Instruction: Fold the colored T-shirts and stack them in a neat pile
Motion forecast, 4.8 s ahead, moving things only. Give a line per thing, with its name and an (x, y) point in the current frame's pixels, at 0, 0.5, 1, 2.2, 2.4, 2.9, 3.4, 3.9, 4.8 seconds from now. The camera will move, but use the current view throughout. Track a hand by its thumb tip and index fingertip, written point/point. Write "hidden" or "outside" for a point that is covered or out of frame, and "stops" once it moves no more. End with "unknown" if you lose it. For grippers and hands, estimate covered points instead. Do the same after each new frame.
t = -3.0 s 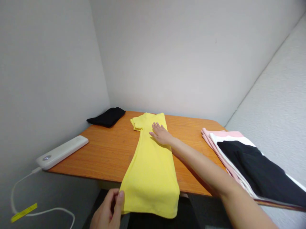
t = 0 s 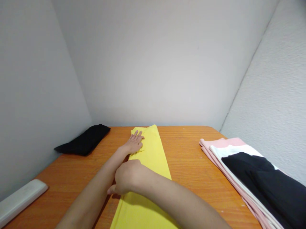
yellow T-shirt: (153, 164) (148, 178) (148, 199) (158, 212) (161, 215) (154, 181) (150, 188) (153, 197) outside
left hand: (142, 144)/(144, 140) (145, 142)/(146, 137) (135, 167)/(143, 161) unknown
right hand: (107, 194)/(118, 179) outside/(113, 225) outside unknown

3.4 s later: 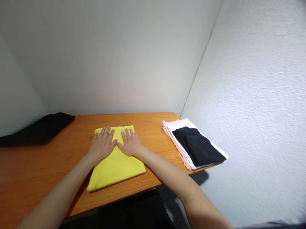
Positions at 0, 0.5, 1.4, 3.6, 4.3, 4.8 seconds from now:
yellow T-shirt: (117, 162) (118, 167) (156, 166) hidden (195, 142) (195, 142)
black T-shirt with white logo: (41, 130) (41, 130) (41, 130) (102, 137) (119, 171) (122, 172)
left hand: (115, 141)/(113, 132) (115, 141)/(113, 137) (144, 137)/(140, 136) (72, 153)/(77, 153) (111, 165)/(116, 167) (126, 192)/(132, 186)

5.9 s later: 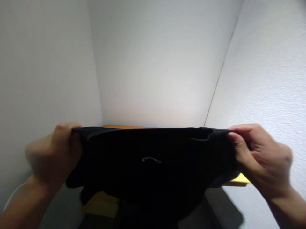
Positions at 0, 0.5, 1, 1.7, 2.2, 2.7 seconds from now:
black T-shirt with white logo: (152, 175) (145, 155) (143, 166) (145, 166) (143, 160) (145, 155)
left hand: (83, 134)/(85, 132) (125, 104)/(123, 102) (132, 140)/(129, 136) unknown
right hand: (227, 135)/(223, 132) (171, 108)/(173, 106) (159, 140)/(162, 136) (159, 136)/(161, 132) (156, 142)/(159, 137) (156, 162)/(160, 152)

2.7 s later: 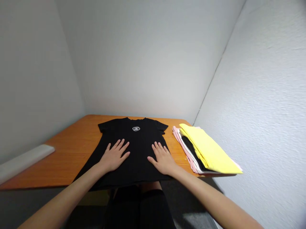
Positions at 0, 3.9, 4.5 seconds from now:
black T-shirt with white logo: (135, 150) (138, 157) (136, 150)
right hand: (148, 158)/(152, 146) (132, 129)/(137, 123) (129, 131)/(134, 124)

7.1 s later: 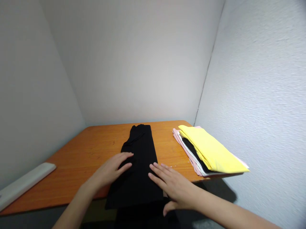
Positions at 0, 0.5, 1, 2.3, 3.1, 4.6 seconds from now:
black T-shirt with white logo: (137, 165) (137, 168) (138, 175) (142, 155) (141, 169) (211, 150)
left hand: (130, 165)/(134, 155) (108, 206)/(124, 190) unknown
right hand: (163, 219)/(149, 177) (164, 193)/(149, 182) (171, 193)/(169, 196) (143, 143)/(146, 137) (143, 156)/(146, 146) (212, 137)/(215, 132)

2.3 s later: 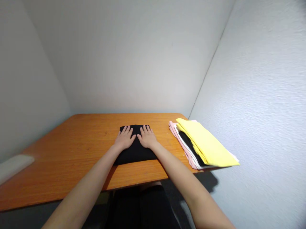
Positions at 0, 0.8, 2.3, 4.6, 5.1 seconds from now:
yellow T-shirt: (207, 142) (207, 142) (207, 142) hidden (86, 174)
black T-shirt with white logo: (136, 146) (135, 160) (205, 147) hidden hidden
stack of folded T-shirts: (195, 148) (195, 148) (195, 148) hidden (104, 146)
pink T-shirt: (183, 147) (183, 147) (183, 147) hidden (106, 127)
left hand: (136, 135)/(132, 129) (134, 148)/(130, 140) (202, 130)/(200, 119) unknown
right hand: (138, 135)/(141, 128) (138, 148)/(142, 138) (209, 132)/(212, 127) unknown

